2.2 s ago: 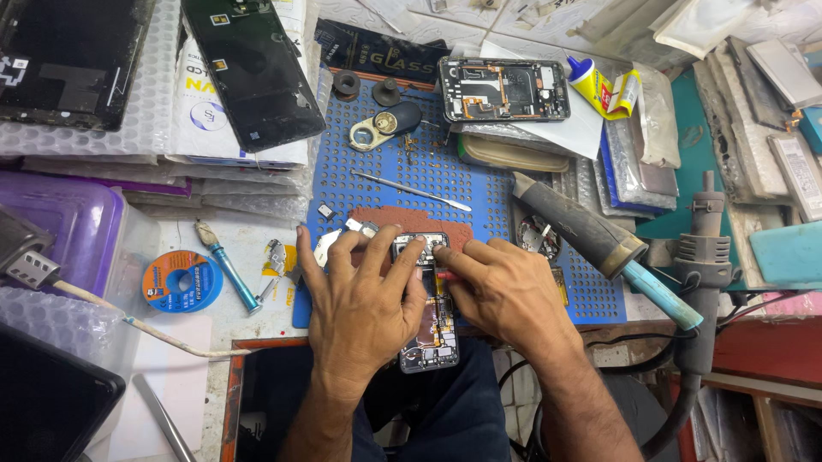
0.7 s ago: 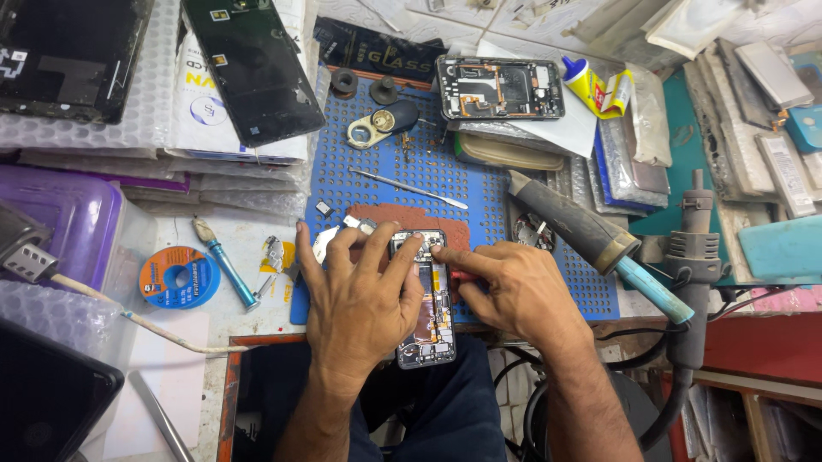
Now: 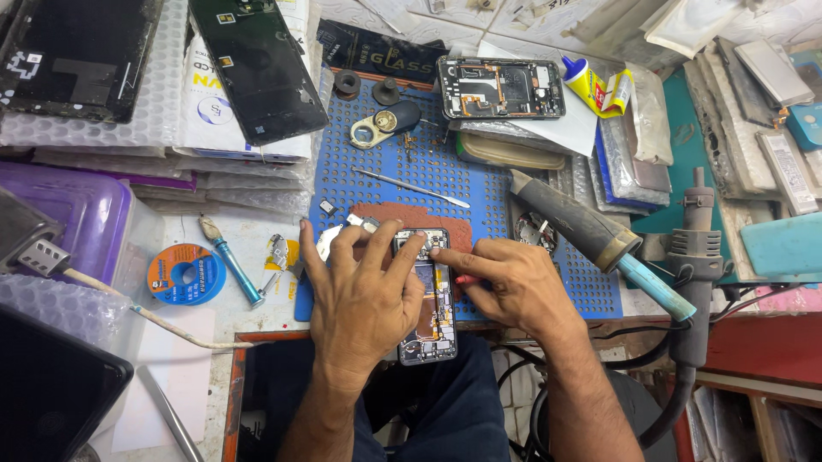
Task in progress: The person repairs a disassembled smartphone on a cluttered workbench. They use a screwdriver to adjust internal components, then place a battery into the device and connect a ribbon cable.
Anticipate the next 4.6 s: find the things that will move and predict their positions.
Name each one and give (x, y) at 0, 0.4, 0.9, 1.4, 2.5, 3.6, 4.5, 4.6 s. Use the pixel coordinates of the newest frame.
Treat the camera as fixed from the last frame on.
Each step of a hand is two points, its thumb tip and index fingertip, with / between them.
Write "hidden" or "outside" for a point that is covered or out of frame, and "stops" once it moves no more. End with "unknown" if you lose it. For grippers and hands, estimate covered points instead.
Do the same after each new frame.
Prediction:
red-handled screwdriver: (466, 280) (452, 280) (500, 264) (453, 289) (492, 242) (487, 372) (530, 246) (510, 227)
left hand: (412, 269)/(419, 238) (403, 268)/(405, 224) (397, 270)/(392, 212) (391, 270)/(386, 215) (410, 276)/(394, 222) (349, 285)/(319, 261) (306, 362)/(282, 346) (306, 359)/(282, 345)
right hand: (465, 282)/(437, 254) (453, 283)/(434, 256) (482, 266)/(473, 222) (448, 288)/(431, 259) (462, 251)/(462, 253) (433, 366)/(459, 316) (526, 267)/(528, 232) (506, 248)/(526, 207)

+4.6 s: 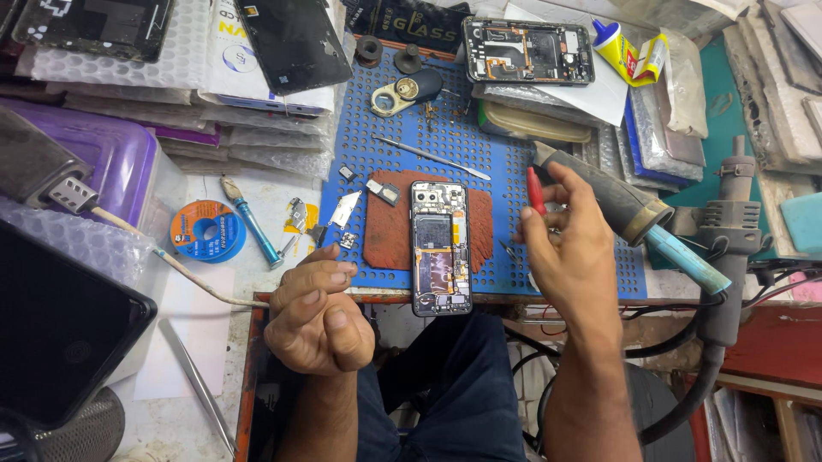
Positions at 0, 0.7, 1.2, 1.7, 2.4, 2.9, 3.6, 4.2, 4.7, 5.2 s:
red-handled screwdriver: (536, 195) (504, 190) (519, 183) stops
small black phone speaker module: hidden hidden hidden (393, 207) (433, 305) (433, 306) (440, 305) stops
left hand: (331, 306)/(310, 288) (330, 310)/(288, 302) (327, 324)/(280, 313) (392, 308)/(363, 293) (428, 324)/(418, 291) (427, 324)/(426, 295) stops
right hand: (531, 216)/(553, 174) (502, 199)/(510, 176) (428, 202)/(415, 174) (418, 215)/(425, 201) (448, 315)/(455, 295) (446, 312)/(448, 293) (447, 325)/(449, 291) (445, 323)/(456, 274) (449, 321)/(455, 287) (448, 321)/(451, 292)

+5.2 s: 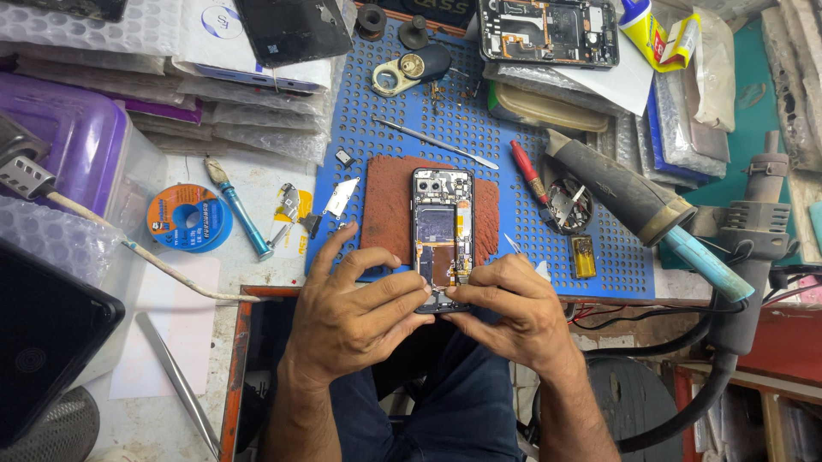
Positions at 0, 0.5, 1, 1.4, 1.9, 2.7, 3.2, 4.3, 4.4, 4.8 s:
right hand: (447, 319)/(452, 290) (449, 318)/(448, 290) (444, 319)/(450, 282) (440, 320)/(440, 294) (442, 321)/(444, 286) (445, 317)/(479, 272) (446, 322)/(469, 288) (452, 315)/(462, 288) (464, 310)/(479, 267) (460, 268)/(495, 216)

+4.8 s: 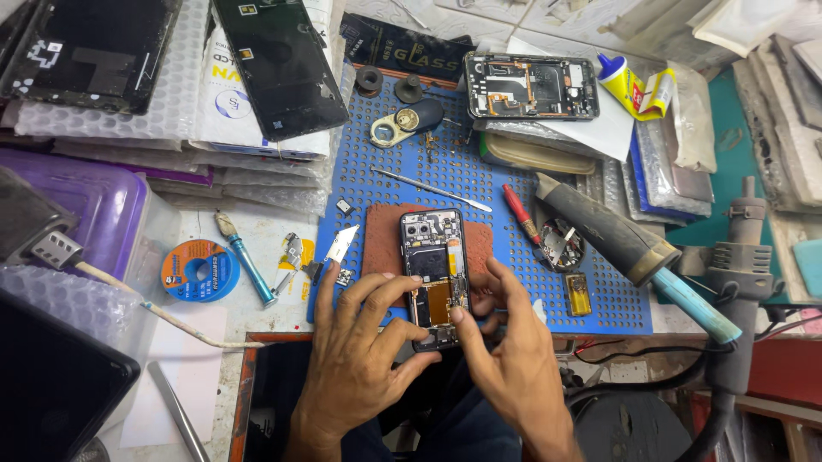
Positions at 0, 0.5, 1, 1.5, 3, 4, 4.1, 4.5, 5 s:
open smartphone with exposed circuit board: (435, 278) (447, 275) (416, 356) (424, 346) stops
small black phone speaker module: (442, 338) (462, 338) (448, 314) (432, 286) (423, 290) (430, 290) (432, 290) (433, 290) (434, 297)
left hand: (435, 363)/(418, 339) (461, 392)/(427, 328) (469, 387)/(335, 314) (473, 378)/(362, 330) (471, 376)/(359, 342) (467, 379)/(358, 327) (468, 378)/(356, 329) (470, 372)/(342, 307) (472, 371)/(381, 308)
right hand: (457, 312)/(490, 261) (481, 280)/(472, 247) (440, 270)/(427, 242) (478, 319)/(481, 296) (449, 311)/(450, 262) (488, 308)/(486, 280) (492, 306)/(490, 280) (519, 238)/(524, 213) (450, 193)/(443, 165)

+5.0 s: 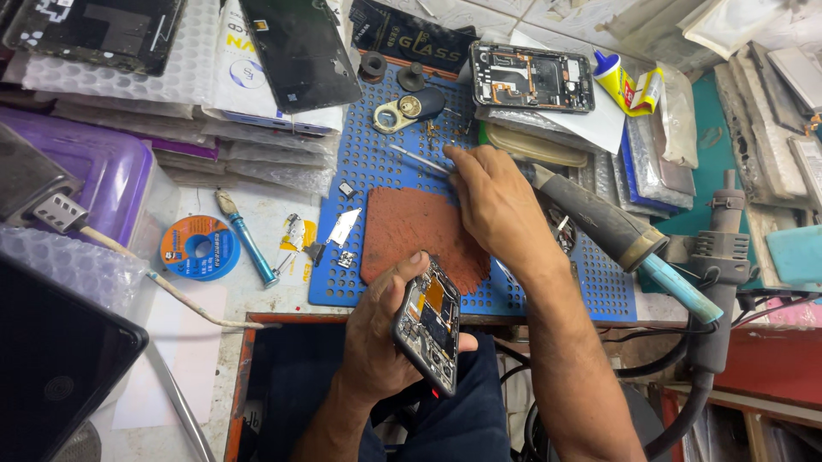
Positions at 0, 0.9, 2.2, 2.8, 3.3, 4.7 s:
thin metal pry tool: (439, 167) (524, 246) (533, 262) (538, 271) (532, 256) (542, 274)
right hand: (454, 178)/(449, 150) (488, 273)/(506, 242) (482, 290)/(507, 256) (483, 292)/(508, 265) (482, 280)/(506, 253) (484, 293)/(514, 263)

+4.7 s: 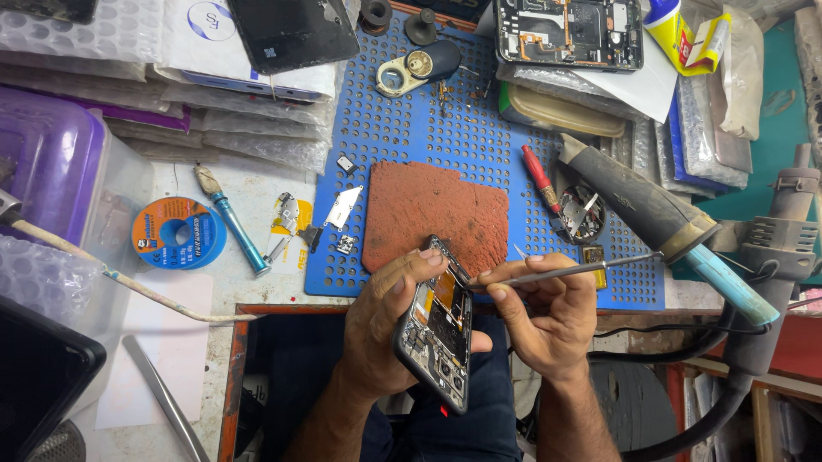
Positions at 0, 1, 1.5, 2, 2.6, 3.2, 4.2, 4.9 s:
thin metal pry tool: (566, 269) (572, 305) (567, 282) (569, 319) (572, 312) (573, 288) (570, 283) (562, 273)
right hand: (498, 290)/(536, 259) (496, 299)/(536, 287) (501, 294)/(541, 273) (493, 303)/(535, 294) (494, 300)/(534, 287) (502, 294)/(541, 275) (502, 291)/(537, 272) (497, 282)/(532, 263)

